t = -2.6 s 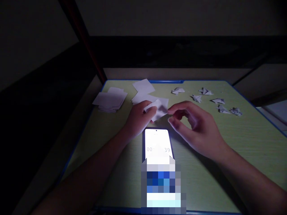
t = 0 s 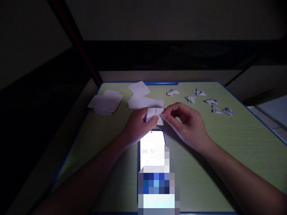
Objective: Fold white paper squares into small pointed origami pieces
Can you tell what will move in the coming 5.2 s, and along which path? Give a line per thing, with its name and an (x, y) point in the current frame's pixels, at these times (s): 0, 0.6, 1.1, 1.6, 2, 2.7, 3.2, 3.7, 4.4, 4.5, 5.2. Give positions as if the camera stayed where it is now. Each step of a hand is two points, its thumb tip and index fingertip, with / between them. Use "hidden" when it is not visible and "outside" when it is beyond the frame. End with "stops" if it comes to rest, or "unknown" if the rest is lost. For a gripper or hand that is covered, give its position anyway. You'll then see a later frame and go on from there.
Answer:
left hand: (159, 118)/(160, 120) (156, 116)/(156, 119) (156, 116)/(156, 118) (158, 115)/(158, 117) (158, 114)/(160, 115) (158, 115)/(158, 116) (158, 115)/(157, 117) (159, 114)/(158, 116) (160, 115)/(160, 117) (160, 116)/(158, 120) (158, 118)/(155, 124)

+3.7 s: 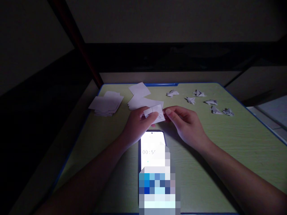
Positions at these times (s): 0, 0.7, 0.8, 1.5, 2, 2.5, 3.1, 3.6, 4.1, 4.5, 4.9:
partly folded white origami paper: (155, 114) (156, 115) (156, 116) (160, 120) (161, 121) (161, 123) (162, 125) (161, 124) (161, 124) (160, 124) (162, 122)
left hand: (159, 115)/(158, 117) (160, 116)/(160, 118) (160, 117)/(158, 121) (158, 119)/(155, 125) (158, 119)/(154, 126) (157, 118)/(162, 115) (157, 121)/(162, 119) (159, 118)/(161, 119) (157, 117)/(155, 118) (158, 117)/(157, 118) (155, 118)/(160, 118)
right hand: (165, 112)/(164, 119) (163, 116)/(160, 118) (163, 115)/(161, 118) (164, 117)/(164, 118) (162, 116)/(164, 121) (161, 116)/(163, 121) (162, 120)/(161, 120) (160, 119)/(160, 120) (159, 120)/(157, 120) (159, 121)/(159, 120) (160, 121)/(163, 119)

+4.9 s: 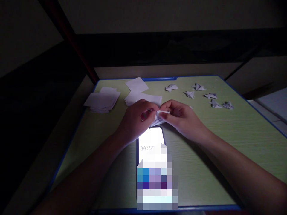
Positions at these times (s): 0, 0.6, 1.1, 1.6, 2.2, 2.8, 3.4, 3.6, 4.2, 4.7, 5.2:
partly folded white origami paper: (160, 118) (159, 118) (159, 118) (159, 117) (159, 118) (159, 121) (158, 121) (159, 121) (160, 123) (163, 124) (163, 126)
left hand: (153, 113)/(157, 113) (153, 114)/(157, 114) (152, 111)/(156, 111) (153, 111)/(157, 112) (151, 113)/(156, 113) (153, 116)/(157, 115) (153, 116)/(154, 117) (151, 117)/(156, 114) (151, 121)/(159, 119) (156, 123)/(158, 124) (159, 123)/(160, 125)
right hand: (158, 116)/(160, 114) (158, 121)/(158, 111) (161, 113)/(158, 110) (159, 120)/(157, 109) (158, 122)/(158, 110) (158, 123)/(159, 108) (157, 124)/(159, 110) (158, 123)/(160, 109) (158, 125)/(159, 110) (160, 125)/(160, 109) (162, 128)/(159, 112)

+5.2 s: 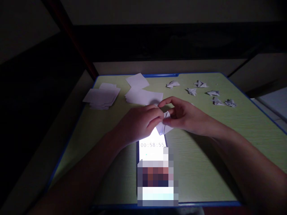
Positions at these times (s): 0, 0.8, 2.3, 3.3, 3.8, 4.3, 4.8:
partly folded white origami paper: (164, 123) (162, 119) (161, 118) (161, 113) (162, 110) stops
left hand: (160, 120)/(161, 122) (160, 116)/(160, 115) (157, 109)/(159, 106) (157, 110)/(157, 114) (158, 111)/(158, 110) (158, 111)/(157, 112) (155, 107)/(155, 110)
right hand: (163, 124)/(160, 108) (160, 122)/(159, 108) (157, 121)/(157, 106) (155, 118)/(161, 117) (158, 113)/(161, 113) (159, 112)/(158, 112) (157, 115)/(156, 112)

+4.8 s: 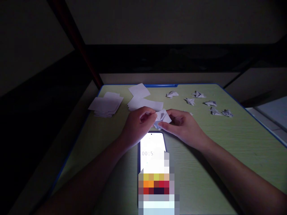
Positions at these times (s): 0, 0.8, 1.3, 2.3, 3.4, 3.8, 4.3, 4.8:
partly folded white origami paper: (162, 118) (164, 122) (159, 121) (160, 113) (155, 115) (155, 115) (153, 112) (153, 113)
left hand: (156, 116)/(156, 119) (159, 118)/(157, 121) (155, 116)/(154, 121) (159, 115)/(157, 118) (152, 120)/(153, 126) (153, 120)/(153, 127) (153, 117)/(153, 123) (155, 117)/(154, 121)
right hand: (158, 124)/(157, 121) (158, 123)/(161, 124) (157, 124)/(158, 125) (162, 118)/(164, 114) (160, 122)/(161, 120) (160, 122)/(161, 121) (159, 124)/(158, 120) (159, 123)/(158, 116)

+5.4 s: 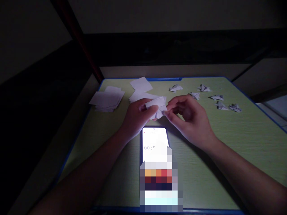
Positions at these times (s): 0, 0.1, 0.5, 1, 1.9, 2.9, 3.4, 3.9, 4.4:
partly folded white origami paper: (157, 107) (159, 107) (161, 115) (160, 120) (163, 123) stops
left hand: (158, 108)/(157, 109) (158, 109)/(156, 109) (161, 114)/(157, 119) (159, 115)/(160, 119) (164, 119)/(163, 121) (162, 122)/(165, 110) (162, 122)/(166, 108) (161, 123)/(165, 109) (162, 122)/(166, 111)
right hand: (164, 115)/(168, 107) (163, 116)/(169, 107) (166, 113)/(170, 108) (169, 114)/(164, 114) (167, 116)/(166, 116) (167, 117)/(165, 119) (167, 117)/(165, 118) (166, 120)/(163, 118) (164, 118)/(162, 118)

